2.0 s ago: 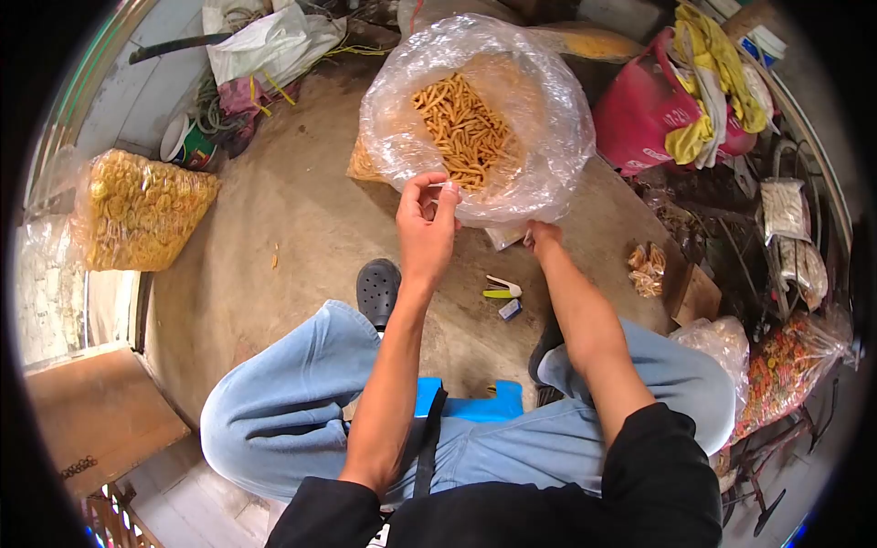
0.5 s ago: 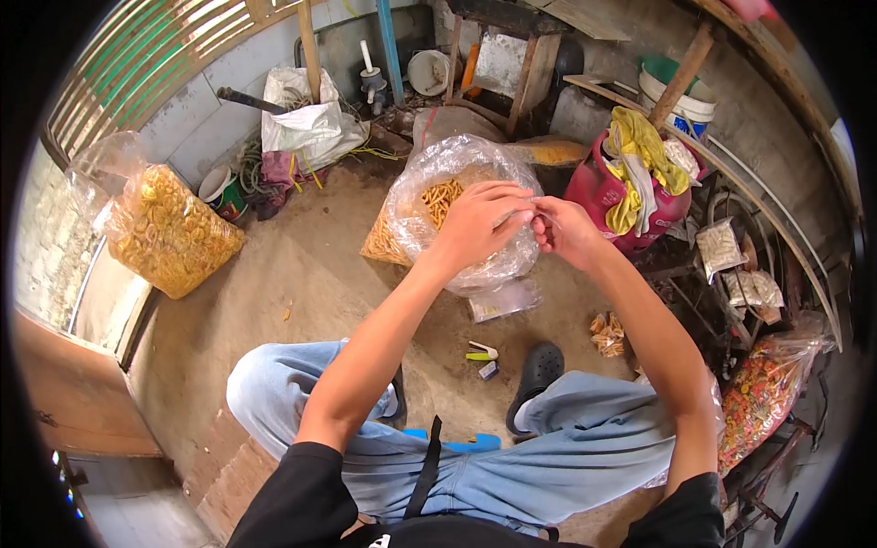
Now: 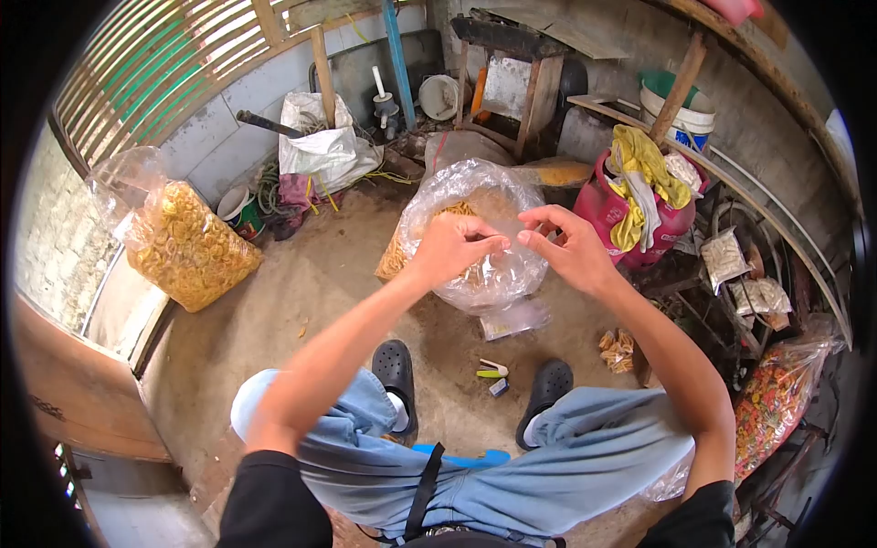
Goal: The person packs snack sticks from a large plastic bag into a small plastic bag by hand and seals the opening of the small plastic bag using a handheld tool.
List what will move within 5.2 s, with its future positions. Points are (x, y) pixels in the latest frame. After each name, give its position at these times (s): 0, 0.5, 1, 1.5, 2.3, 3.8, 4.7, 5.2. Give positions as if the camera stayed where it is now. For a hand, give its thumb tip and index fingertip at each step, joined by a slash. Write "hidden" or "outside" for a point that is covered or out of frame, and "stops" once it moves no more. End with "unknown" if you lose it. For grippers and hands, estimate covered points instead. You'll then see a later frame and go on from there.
small clear plastic bag: (511, 252) (485, 271) (483, 274) (480, 271) (481, 275) (481, 305) (479, 306) (491, 288)
left hand: (502, 246)/(497, 247) (482, 265)/(472, 267) (480, 263)/(481, 247) (471, 264)/(478, 224) (480, 281)/(474, 251) (481, 316)/(481, 283) (485, 330)/(477, 306) (499, 309)/(490, 284)
right hand: (526, 231)/(525, 223) (491, 259)/(493, 255) (491, 253)/(503, 258) (490, 263)/(489, 248) (498, 273)/(498, 269) (479, 310)/(464, 295) (494, 254)/(495, 256) (451, 264)/(456, 248)

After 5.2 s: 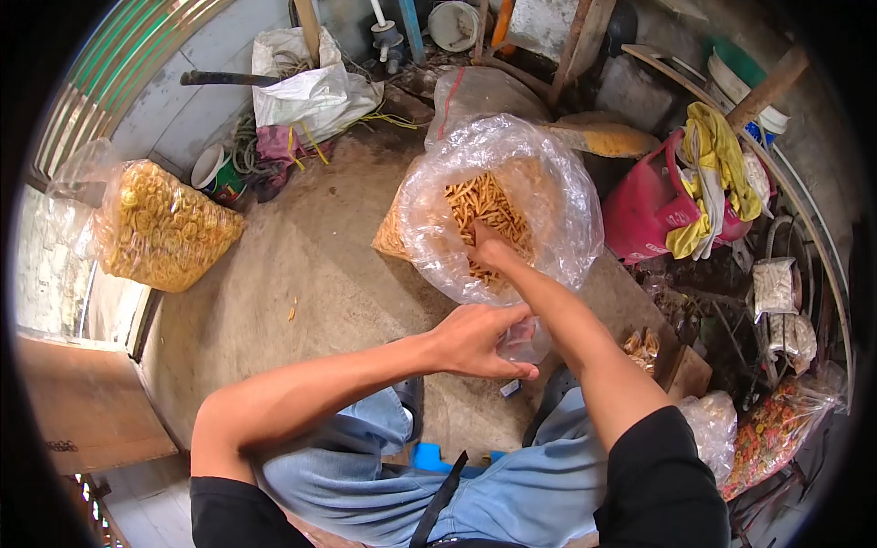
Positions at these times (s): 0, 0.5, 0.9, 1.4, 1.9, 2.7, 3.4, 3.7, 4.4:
small clear plastic bag: (522, 340) (516, 338) (504, 327) (499, 285) (518, 302) (520, 312) (520, 315) (524, 311) (505, 299)
pair of yellow snack sticks: hidden hidden (494, 221) (540, 202) (541, 299) hidden hidden (523, 327) (504, 317)
left hand: (531, 376)/(522, 329) (526, 377)/(517, 334) (519, 367)/(506, 327) (519, 318)/(495, 284) (531, 339)/(523, 282) (536, 358)/(519, 311) (538, 350)/(526, 297) (522, 295)/(532, 288) (511, 312)/(512, 288)
right hand: (466, 248)/(472, 224) (460, 239)/(461, 230) (488, 225)/(493, 229) (567, 205)/(554, 211) (564, 300)/(548, 303) (561, 314)/(552, 286) (539, 326)/(532, 316) (559, 285)/(556, 275) (531, 309)/(527, 305)

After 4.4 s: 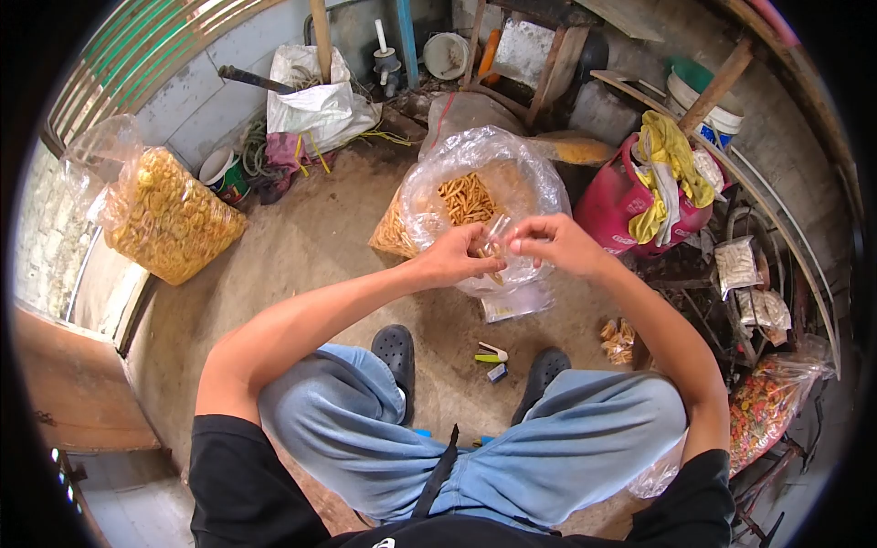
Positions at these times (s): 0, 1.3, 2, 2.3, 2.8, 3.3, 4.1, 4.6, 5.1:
small clear plastic bag: (493, 249) (466, 298) (469, 287) (469, 284) (481, 254) (496, 256) (506, 263) (513, 258) (503, 247)
pair of yellow snack sticks: (493, 264) (462, 301) (465, 286) (465, 282) hidden hidden hidden hidden hidden
yellow snack stick: hidden hidden hidden hidden (513, 205) (505, 250) (507, 265) hidden hidden
left hand: (499, 262)/(498, 247) (456, 311)/(475, 296) (482, 307)/(476, 286) (486, 306)/(472, 284) (504, 281)/(491, 256) (522, 287)/(506, 257) (494, 259)/(506, 251) (505, 244)/(506, 253) (494, 225)/(499, 233)
right hand: (514, 250)/(511, 251) (471, 245)/(467, 240) (477, 249)/(476, 245) (486, 230)/(482, 225) (527, 179)/(524, 174) (524, 229)/(525, 225) (521, 247)/(518, 248) (533, 232)/(529, 229) (525, 249)/(511, 233)

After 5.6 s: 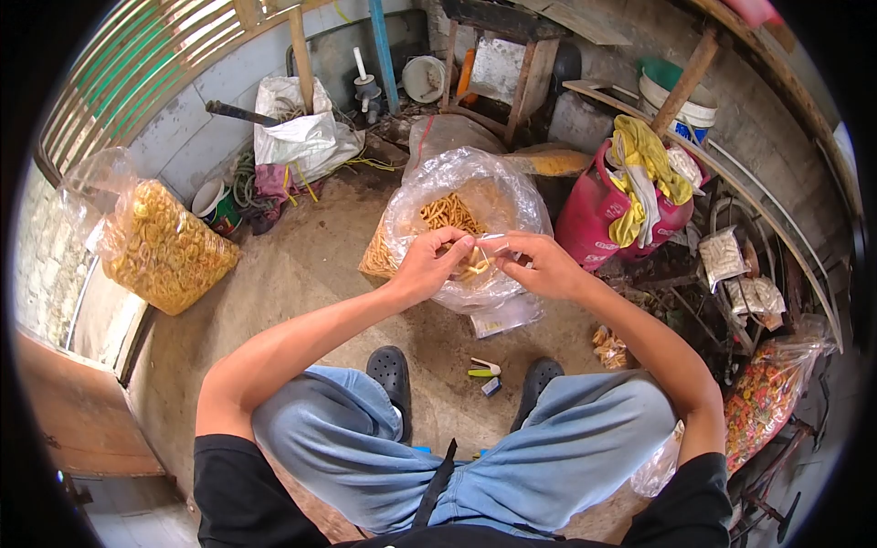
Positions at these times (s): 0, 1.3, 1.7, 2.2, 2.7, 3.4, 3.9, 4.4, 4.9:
small clear plastic bag: (477, 262) (477, 265) (472, 272) (469, 277) (470, 291) (419, 269) (437, 254) (474, 267) (473, 281)
yellow snack stick: hidden hidden hidden hidden hidden hidden hidden (506, 201) (478, 254)
left hand: (468, 238)/(472, 248) (469, 242)/(476, 247) (482, 291)/(485, 271) (478, 297)/(482, 272) (480, 314)/(486, 295) (429, 284)/(428, 275) (445, 275)/(443, 267) (480, 289)/(482, 273) (474, 234)/(494, 272)
right hand: (498, 264)/(481, 244) (496, 278)/(486, 257) (495, 271)/(488, 260) (494, 279)/(491, 272) (482, 291)/(474, 284) (473, 256)/(472, 256) (464, 254)/(465, 255) (521, 192)/(519, 185) (502, 247)/(502, 237)

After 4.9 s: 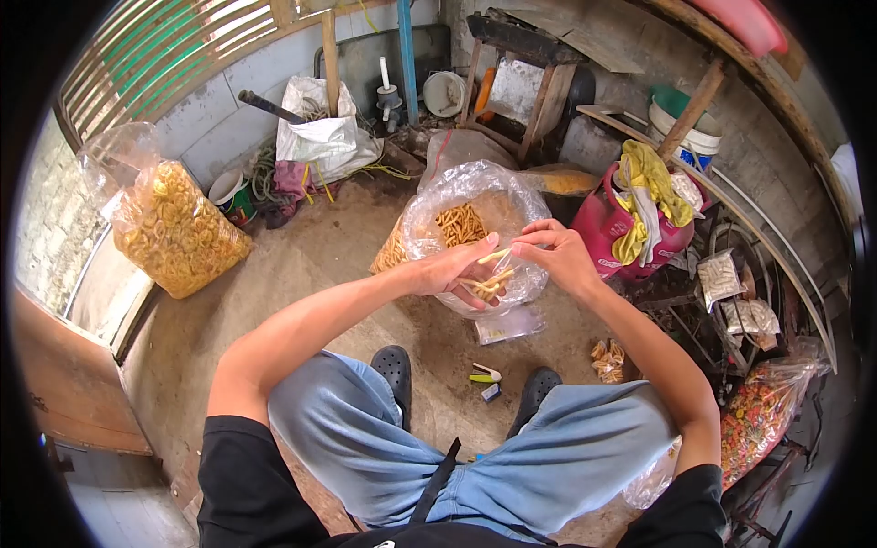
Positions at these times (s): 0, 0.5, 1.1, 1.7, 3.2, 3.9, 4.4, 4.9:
small clear plastic bag: (489, 278) (485, 280) (484, 279) (493, 267) (479, 247) (441, 227) (452, 230) (466, 224)
left hand: (494, 234)/(507, 272) (495, 244)/(504, 273) (494, 251)/(501, 274) (483, 241)/(494, 258) (486, 261)/(488, 249) (452, 241)/(450, 229) (462, 246)/(462, 236) (474, 241)/(476, 232)
right hand: (517, 249)/(516, 241) (502, 270)/(499, 267) (505, 277)/(501, 263) (523, 253)/(520, 242) (496, 232)/(495, 225) (469, 263)/(467, 260) (467, 274)/(466, 271) (501, 196)/(497, 194)

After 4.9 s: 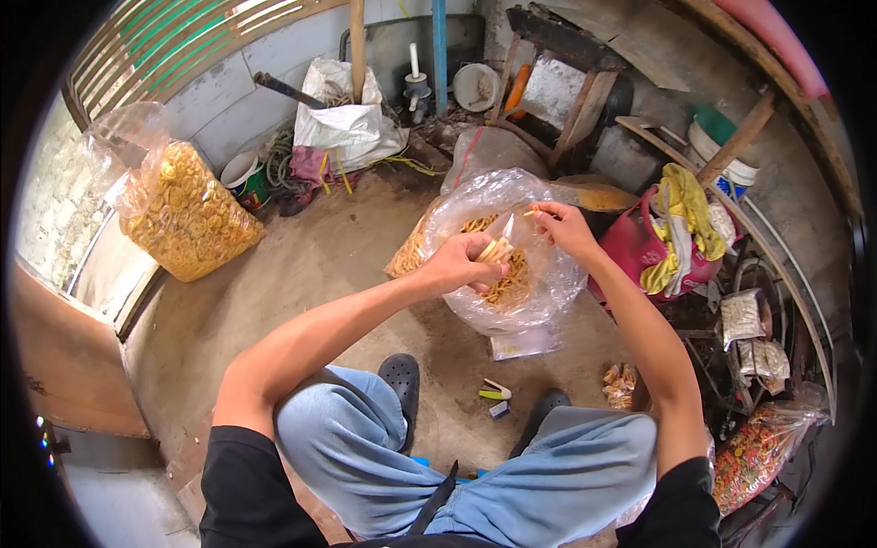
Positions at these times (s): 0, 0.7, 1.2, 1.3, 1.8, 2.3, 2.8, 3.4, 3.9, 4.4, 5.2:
small clear plastic bag: (497, 248) (536, 301) (533, 312) (535, 309) (528, 304) (523, 304) (522, 305) (517, 293) (473, 261) (484, 254) (483, 253)
yellow snack stick: (530, 214) (572, 275) (547, 291) hidden hidden hidden hidden hidden hidden hidden hidden
left hand: (505, 269)/(507, 256) (532, 329)/(534, 316) (525, 341)/(537, 323) (527, 343)/(538, 325) (523, 332)/(543, 305) (521, 282)/(534, 292) (519, 285)/(540, 289) (515, 324)/(517, 305) (479, 282)/(479, 271) (494, 277)/(489, 264) (489, 277)/(488, 258)
right hand: (535, 215)/(531, 210) (578, 281)/(574, 269) (564, 292)/(561, 281) (557, 296)/(558, 286) (554, 301)/(546, 287) (554, 302)/(542, 290) (564, 298)/(558, 283) (532, 284)/(530, 278) (504, 239)/(507, 240) (478, 275)/(487, 272) (503, 232)/(504, 232)

